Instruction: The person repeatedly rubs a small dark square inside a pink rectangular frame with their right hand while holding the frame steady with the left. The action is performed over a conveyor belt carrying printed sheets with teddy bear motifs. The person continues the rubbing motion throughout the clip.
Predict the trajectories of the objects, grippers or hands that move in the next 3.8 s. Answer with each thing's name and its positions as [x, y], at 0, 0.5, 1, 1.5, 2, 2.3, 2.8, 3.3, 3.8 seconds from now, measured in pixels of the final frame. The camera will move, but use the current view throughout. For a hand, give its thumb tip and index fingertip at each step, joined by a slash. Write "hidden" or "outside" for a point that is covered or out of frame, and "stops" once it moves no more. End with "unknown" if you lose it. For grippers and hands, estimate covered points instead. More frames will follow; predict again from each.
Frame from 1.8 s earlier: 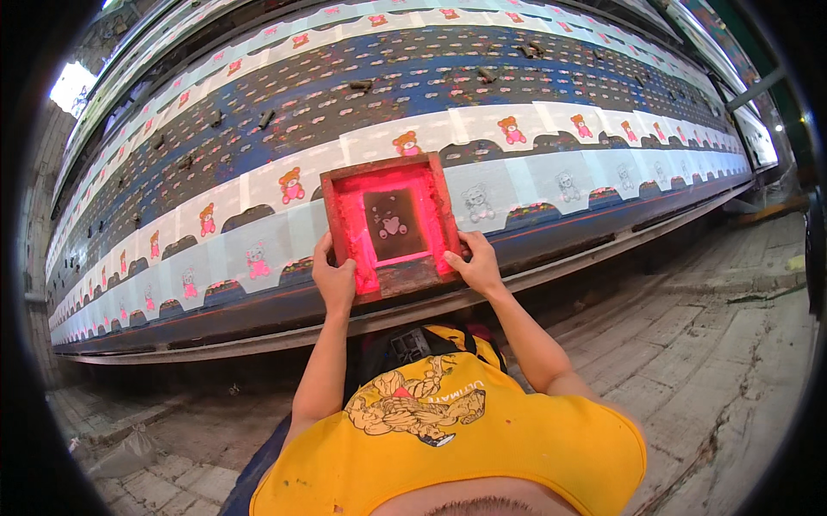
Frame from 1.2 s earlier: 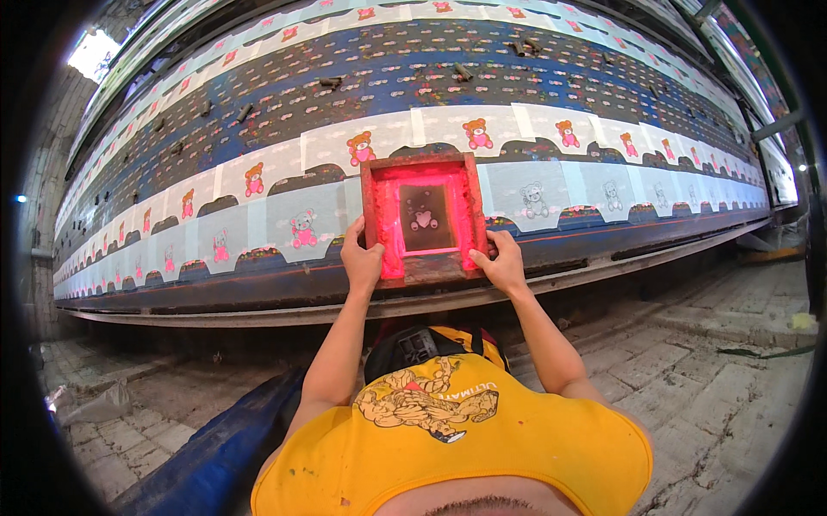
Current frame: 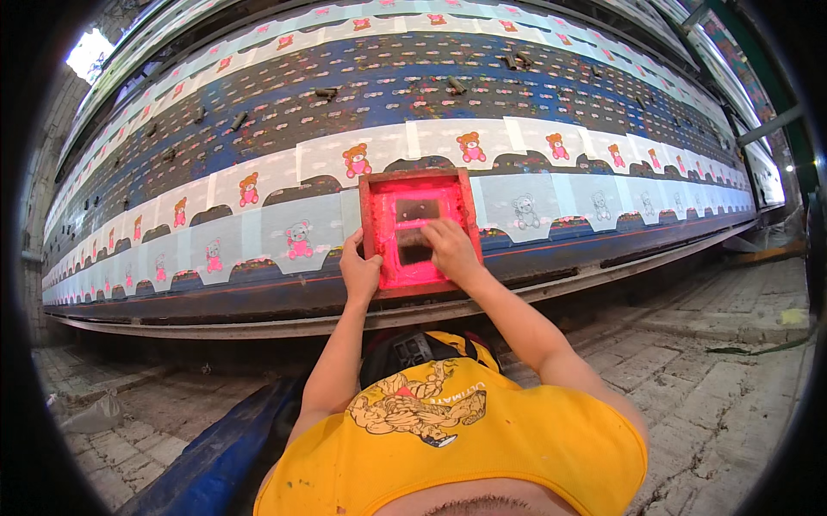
wooden screen-printing frame with pink ink: [419, 231] [420, 230] [420, 231] [485, 216] [516, 219] [510, 220] [516, 220] stops
small dark squeegee: [416, 237] [413, 220] [426, 276] [502, 263] [534, 260] stops
left hand: [376, 255]/[361, 230] [377, 255]/[362, 230] [377, 254]/[362, 229] [442, 243]/[427, 216] [476, 240]/[461, 215] stops
right hand: [434, 243]/[425, 233] [432, 225]/[423, 216] [462, 257]/[470, 245] [540, 235]/[541, 233] [559, 236]/[560, 234] [549, 264]/[556, 248] [512, 215]/[527, 164] [514, 213]/[529, 160] [508, 225]/[519, 172]

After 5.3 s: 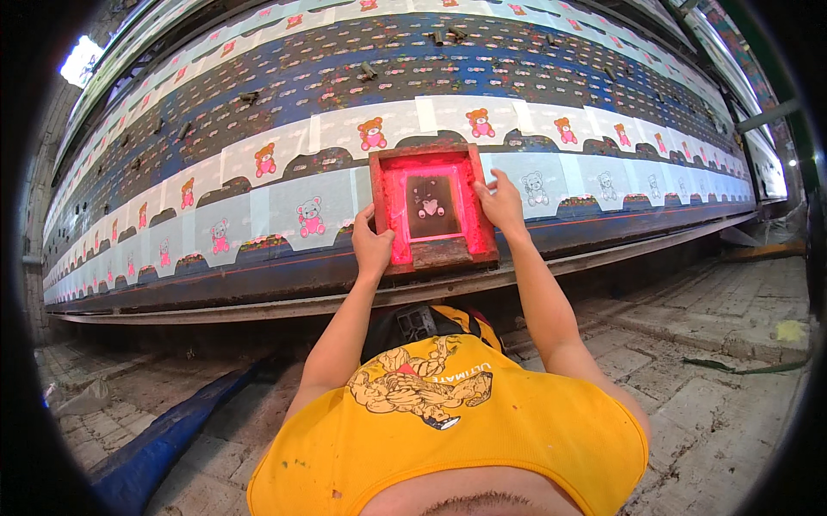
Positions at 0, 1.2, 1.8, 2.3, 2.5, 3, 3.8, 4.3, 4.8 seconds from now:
wooden screen-printing frame with pink ink: [432, 208] [430, 210] [431, 208] [427, 207] [429, 206] [510, 195] [527, 197] stops
small dark squeegee: [439, 252] [436, 253] [424, 170] [435, 249] [436, 249] [518, 238] [537, 235] stops
left hand: [388, 231]/[373, 206] [387, 232]/[371, 208] [387, 232]/[371, 208] [386, 232]/[371, 209] [385, 232]/[370, 208] [465, 219]/[451, 193] [483, 218]/[468, 195] stops
right hand: [472, 186]/[490, 172] [454, 254]/[445, 244] [441, 177]/[434, 171] [454, 249]/[462, 227] [478, 225]/[489, 217] [555, 218]/[559, 211] [566, 226]/[573, 212] [520, 194]/[532, 152] [556, 185]/[576, 164]

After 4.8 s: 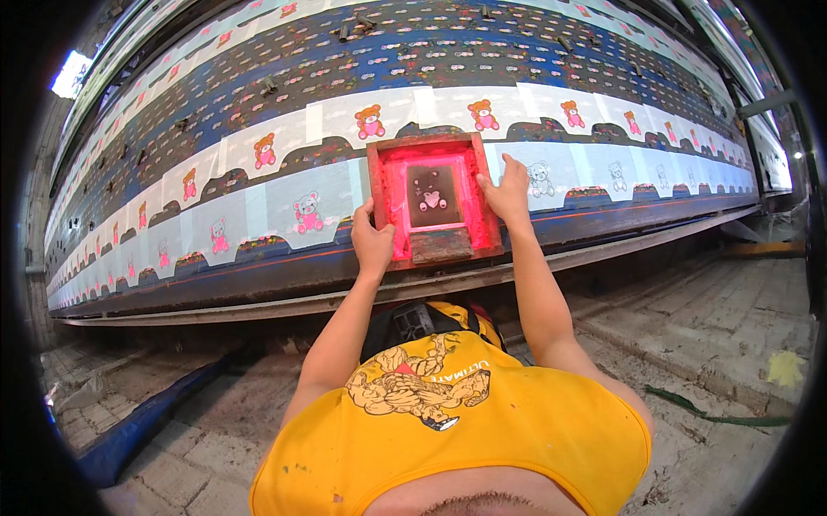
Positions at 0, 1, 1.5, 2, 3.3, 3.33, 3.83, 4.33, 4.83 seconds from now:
wooden screen-printing frame with pink ink: [433, 199] [428, 199] [431, 199] [431, 198] [528, 191] stops
small dark squeegee: [439, 243] [432, 233] [425, 176] [434, 229] [550, 233] [550, 231] stops
left hand: [387, 225]/[371, 201] [385, 224]/[369, 199] [387, 224]/[370, 201] [387, 224]/[371, 201] [486, 213]/[470, 187] stops
right hand: [476, 180]/[503, 154] [455, 238]/[446, 228] [443, 181]/[437, 174] [452, 232]/[444, 222] [572, 216]/[574, 207] [572, 216]/[574, 207] [548, 206]/[562, 176] [523, 186]/[534, 136] [546, 226]/[547, 203]

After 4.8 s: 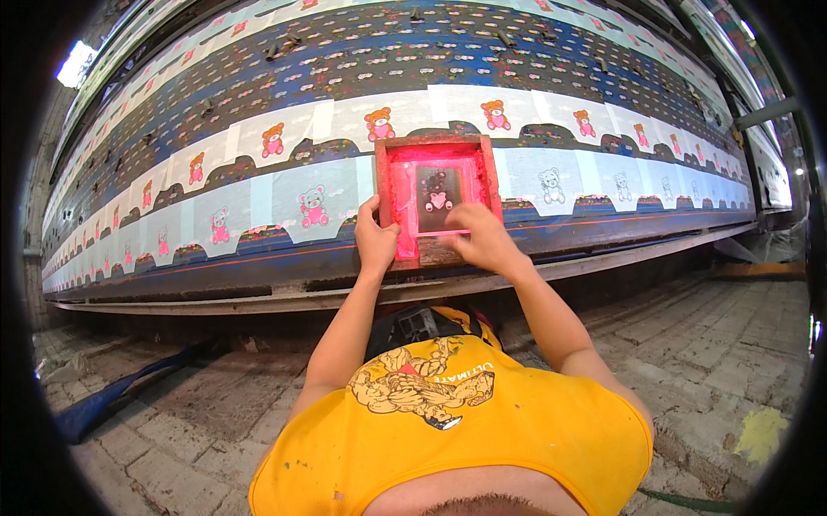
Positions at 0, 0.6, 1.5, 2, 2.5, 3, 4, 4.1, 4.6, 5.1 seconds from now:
wooden screen-printing frame with pink ink: [438, 199] [438, 200] [435, 200] [437, 201] [438, 197] [442, 195] [541, 192] stops
small dark squeegee: [441, 249] [437, 203] [438, 235] [432, 201] [438, 246] [452, 249] [554, 236] [554, 236] [551, 232] [545, 167]
left hand: [394, 225]/[377, 198] [392, 224]/[376, 198] [392, 225]/[376, 200] [392, 226]/[377, 202] [394, 223]/[378, 198] [393, 223]/[379, 195] [494, 215]/[480, 189] [494, 214]/[481, 189] [500, 213]/[489, 187] [500, 213]/[488, 188]
right hand: [445, 245]/[448, 219] [457, 199]/[441, 191] [459, 237]/[452, 232] [453, 209]/[445, 201] [455, 256]/[451, 242] [497, 222]/[505, 215] [581, 222]/[593, 206] [572, 243]/[580, 219] [567, 240]/[563, 229] [557, 173]/[553, 166]

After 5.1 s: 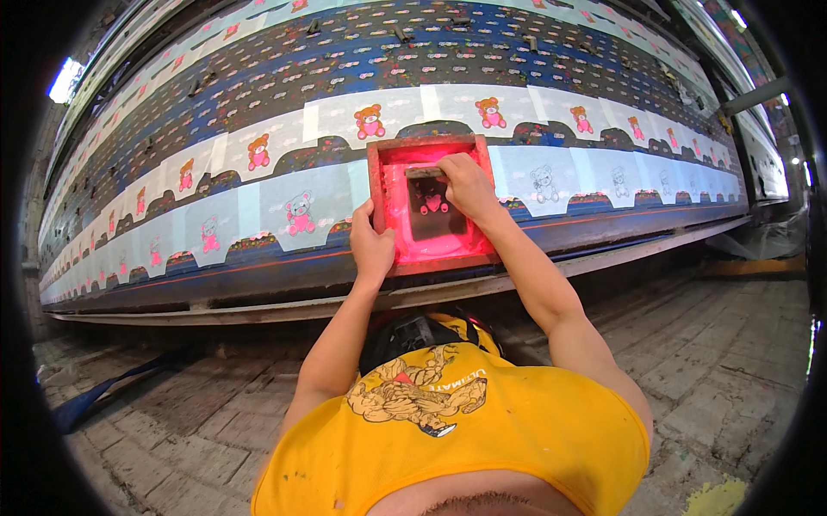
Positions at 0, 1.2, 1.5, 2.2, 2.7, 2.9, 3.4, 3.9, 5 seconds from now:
wooden screen-printing frame with pink ink: [432, 203] [460, 196] [528, 190] [534, 194] [526, 193] [528, 193] [531, 193] [528, 192] [603, 189]
small dark squeegee: [428, 173] [474, 250] [542, 237] [547, 239] [545, 228] [541, 228] [532, 157] [549, 237] [613, 227]
left hand: [387, 228]/[371, 203] [410, 225]/[395, 193] [484, 217]/[470, 187] [486, 220]/[470, 191] [486, 218]/[473, 191] [489, 217]/[475, 189] [490, 214]/[477, 187] [489, 214]/[475, 188] [571, 206]/[561, 181]
right hand: [448, 178]/[441, 170] [519, 226]/[523, 217] [576, 218]/[579, 210] [580, 224]/[586, 209] [565, 235]/[558, 224] [562, 231]/[554, 220] [549, 163]/[542, 153] [559, 248]/[562, 225] [634, 209]/[632, 206]

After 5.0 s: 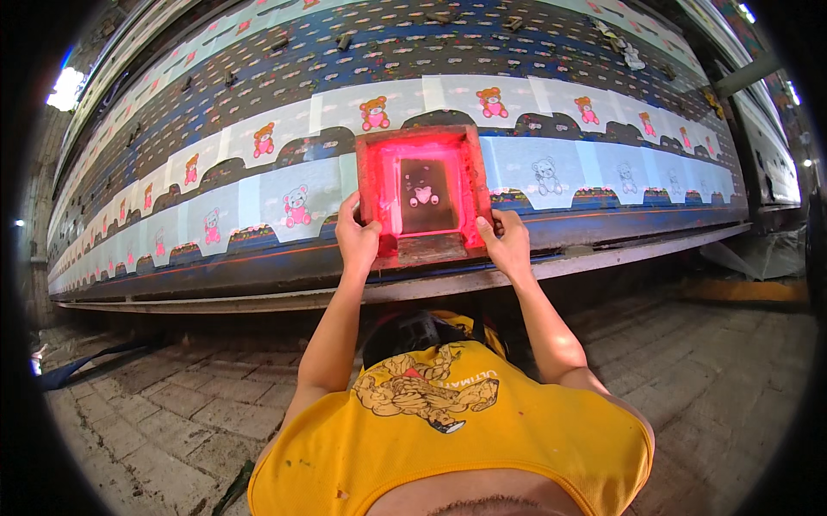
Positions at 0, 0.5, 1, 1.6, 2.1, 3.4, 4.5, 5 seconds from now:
wooden screen-printing frame with pink ink: [424, 196] [428, 197] [428, 197] [427, 196] [426, 196] [427, 197] [534, 184] [538, 184]
small dark squeegee: [429, 248] [434, 246] [434, 246] [434, 246] [427, 246] [425, 196] [534, 231] [537, 230]
left hand: [374, 222]/[360, 194] [378, 219]/[363, 193] [380, 221]/[363, 194] [380, 220]/[363, 194] [379, 221]/[362, 195] [380, 221]/[364, 194] [487, 208]/[472, 177] [489, 207]/[474, 179]
right hand: [478, 220]/[491, 215] [443, 191]/[457, 137] [426, 189]/[429, 126] [427, 191]/[435, 129] [431, 247]/[440, 225] [444, 196]/[434, 189] [581, 216]/[585, 207] [586, 213]/[591, 203]

